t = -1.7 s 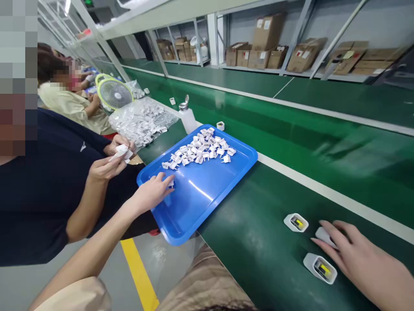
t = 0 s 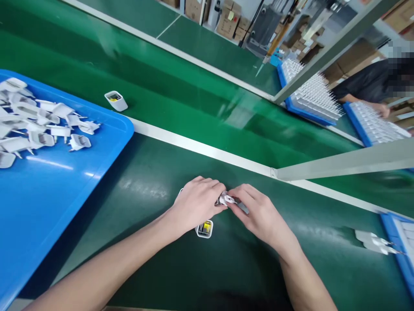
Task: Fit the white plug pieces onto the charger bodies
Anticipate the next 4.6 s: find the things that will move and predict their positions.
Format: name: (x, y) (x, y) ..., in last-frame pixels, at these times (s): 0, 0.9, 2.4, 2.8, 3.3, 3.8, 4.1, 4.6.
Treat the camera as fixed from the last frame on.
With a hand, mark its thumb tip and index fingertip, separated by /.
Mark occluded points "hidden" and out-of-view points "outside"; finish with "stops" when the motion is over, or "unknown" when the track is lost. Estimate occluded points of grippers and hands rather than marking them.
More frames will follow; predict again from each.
white charger body: (221, 200) (222, 201) (234, 190) stops
white two-pin plug piece: (226, 199) (225, 198) (241, 190) stops
white two-pin plug piece: hidden hidden (73, 157) (104, 169) (219, 206) (212, 199) (212, 200) (211, 204)
left hand: (224, 203)/(219, 197) (224, 203)/(219, 197) (70, 156)/(78, 155) (106, 167)/(103, 157) (208, 216)/(211, 191) (208, 204)/(210, 197) (208, 204)/(209, 198) outside
right hand: (230, 202)/(226, 199) (229, 200)/(227, 206) (246, 225)/(250, 234) (235, 230)/(238, 235) (223, 208)/(222, 204) (215, 200)/(212, 200) (219, 200)/(210, 201) (216, 220)/(223, 185)

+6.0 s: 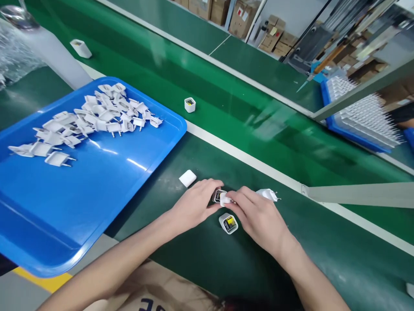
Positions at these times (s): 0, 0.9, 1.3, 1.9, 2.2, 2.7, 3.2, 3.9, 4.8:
white charger body: (190, 105) (190, 105) (190, 105) (190, 105) (190, 105) (232, 127) (257, 139) (255, 254) (258, 265)
white two-pin plug piece: hidden hidden hidden (69, 144) (112, 151) (284, 161) (273, 196) (295, 260) (258, 266)
left hand: (219, 202)/(223, 190) (223, 201)/(223, 191) (222, 200)/(224, 190) (67, 155)/(69, 153) (126, 155)/(122, 150) (279, 150)/(281, 151) (267, 147)/(265, 141) (254, 257)/(258, 246) (253, 261)/(253, 263)
right hand: (229, 202)/(226, 200) (226, 192)/(227, 203) (226, 194)/(224, 204) (257, 225)/(255, 194) (268, 210)/(271, 188) (312, 158)/(306, 162) (277, 190)/(284, 180) (298, 276)/(305, 264) (268, 274)/(265, 277)

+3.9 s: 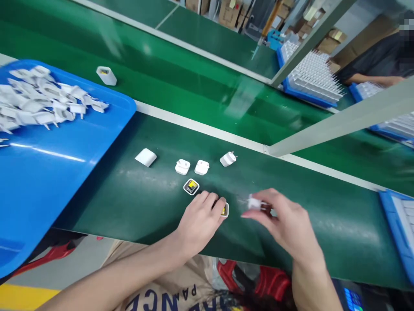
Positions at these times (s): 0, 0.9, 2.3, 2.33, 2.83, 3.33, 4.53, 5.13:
white charger body: (223, 210) (229, 219) hidden hidden hidden (234, 176) stops
white charger body: (107, 75) (107, 75) (107, 75) (107, 75) (175, 99) (151, 139) (174, 146) (174, 148)
white two-pin plug piece: (255, 204) (232, 222) hidden hidden hidden (232, 184) stops
white two-pin plug piece: hidden hidden hidden hidden (41, 108) (145, 149) (178, 143) (176, 145)
left hand: (222, 212)/(224, 202) (222, 216)/(221, 217) (56, 142)/(66, 140) (53, 133)/(61, 129) (52, 119)/(62, 124) (138, 148)/(133, 142) (175, 150)/(171, 144) (176, 151)/(172, 142)
right hand: (245, 210)/(252, 200) (230, 220)/(228, 223) unknown

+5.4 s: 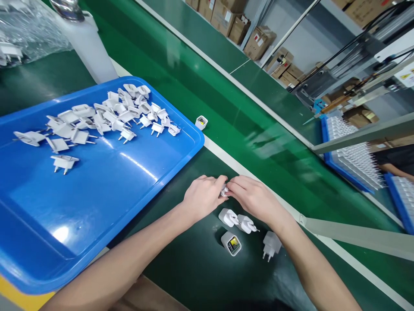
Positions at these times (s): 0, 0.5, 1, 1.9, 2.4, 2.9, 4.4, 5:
white charger body: (224, 192) (223, 188) (262, 226) stops
white charger body: (201, 123) (201, 123) (201, 123) (218, 207) (222, 202) (222, 202) (246, 187) (246, 187)
white two-pin plug piece: (226, 190) (224, 188) (270, 228) stops
white two-pin plug piece: hidden hidden hidden hidden hidden (125, 131) (253, 190) (249, 187)
left hand: (224, 195)/(223, 183) (225, 196)/(226, 178) (206, 200)/(208, 188) (205, 208)/(207, 198) (166, 201)/(166, 185) (125, 132)/(126, 142) (247, 193)/(248, 188) (247, 192)/(246, 187)
right hand: (228, 189)/(228, 191) (227, 190)/(226, 193) (253, 181)/(252, 175) (220, 206)/(209, 197) (257, 209)/(248, 183) (360, 278)/(366, 260) (256, 189)/(251, 189) (258, 190)/(249, 189)

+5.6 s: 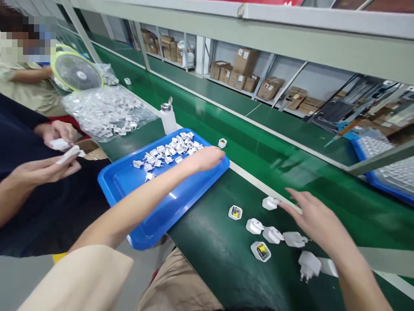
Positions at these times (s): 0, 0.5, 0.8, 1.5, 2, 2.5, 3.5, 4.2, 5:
white charger body: (235, 213) (235, 213) (235, 213) (248, 210) stops
white charger body: (223, 143) (223, 143) (223, 143) (223, 143) (223, 143) (223, 143) (223, 143) (296, 187) (289, 279)
white two-pin plug piece: hidden (235, 179) (274, 202) (254, 207) stops
left hand: (220, 164)/(221, 166) (234, 184)/(238, 180) (251, 217)/(257, 199) (249, 214)/(244, 209) (251, 214)/(244, 210) (250, 215)/(246, 210) (252, 217)/(251, 210) (253, 215)/(252, 211) (201, 189)/(199, 187)
right hand: (282, 199)/(285, 192) (282, 206)/(283, 192) (274, 202)/(273, 195) (256, 206)/(254, 208) (258, 207)/(255, 211) (260, 210)/(256, 214) (259, 210)/(257, 205) (289, 187)/(290, 185) (282, 285)/(281, 263)

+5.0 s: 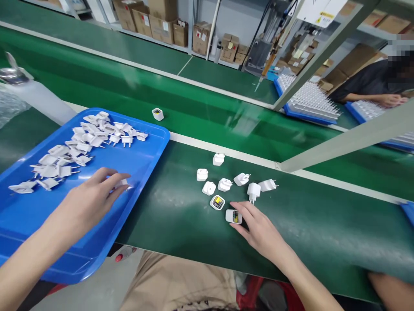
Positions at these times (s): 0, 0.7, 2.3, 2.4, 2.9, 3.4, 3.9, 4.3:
white charger body: (267, 186) (267, 186) (267, 186) (267, 186) (267, 186) (266, 184) (277, 187) (333, 209)
white charger body: (224, 185) (224, 185) (224, 185) (224, 185) (224, 185) (224, 185) (265, 191) (323, 209)
white charger body: (208, 188) (208, 188) (208, 188) (208, 188) (208, 188) (210, 181) (259, 189) (317, 207)
white charger body: (202, 175) (202, 175) (202, 175) (202, 175) (202, 175) (204, 172) (262, 183) (324, 200)
white charger body: (254, 190) (254, 190) (254, 190) (254, 190) (254, 190) (253, 188) (270, 194) (328, 215)
white charger body: (241, 180) (241, 180) (241, 180) (241, 180) (241, 180) (241, 180) (269, 183) (329, 204)
white charger body: (218, 160) (218, 160) (218, 160) (218, 160) (218, 160) (218, 160) (272, 177) (332, 195)
white charger body: (234, 217) (237, 216) (237, 212) (237, 214) (243, 222) (264, 209) (287, 202) (349, 223)
white two-pin plug piece: (210, 187) (210, 187) (210, 187) (210, 187) (210, 187) (213, 178) hidden hidden
white two-pin plug piece: (123, 182) (248, 224) hidden (239, 221) (242, 222) (264, 209) (285, 205) (341, 228)
left hand: (128, 181)/(132, 179) (232, 224)/(235, 211) (237, 220)/(242, 215) (237, 219)/(243, 216) (234, 222)/(240, 214) (219, 184)/(214, 152) (272, 202)/(278, 175) (332, 222)/(329, 191)
right hand: (235, 220)/(232, 205) (250, 228)/(248, 222) unknown

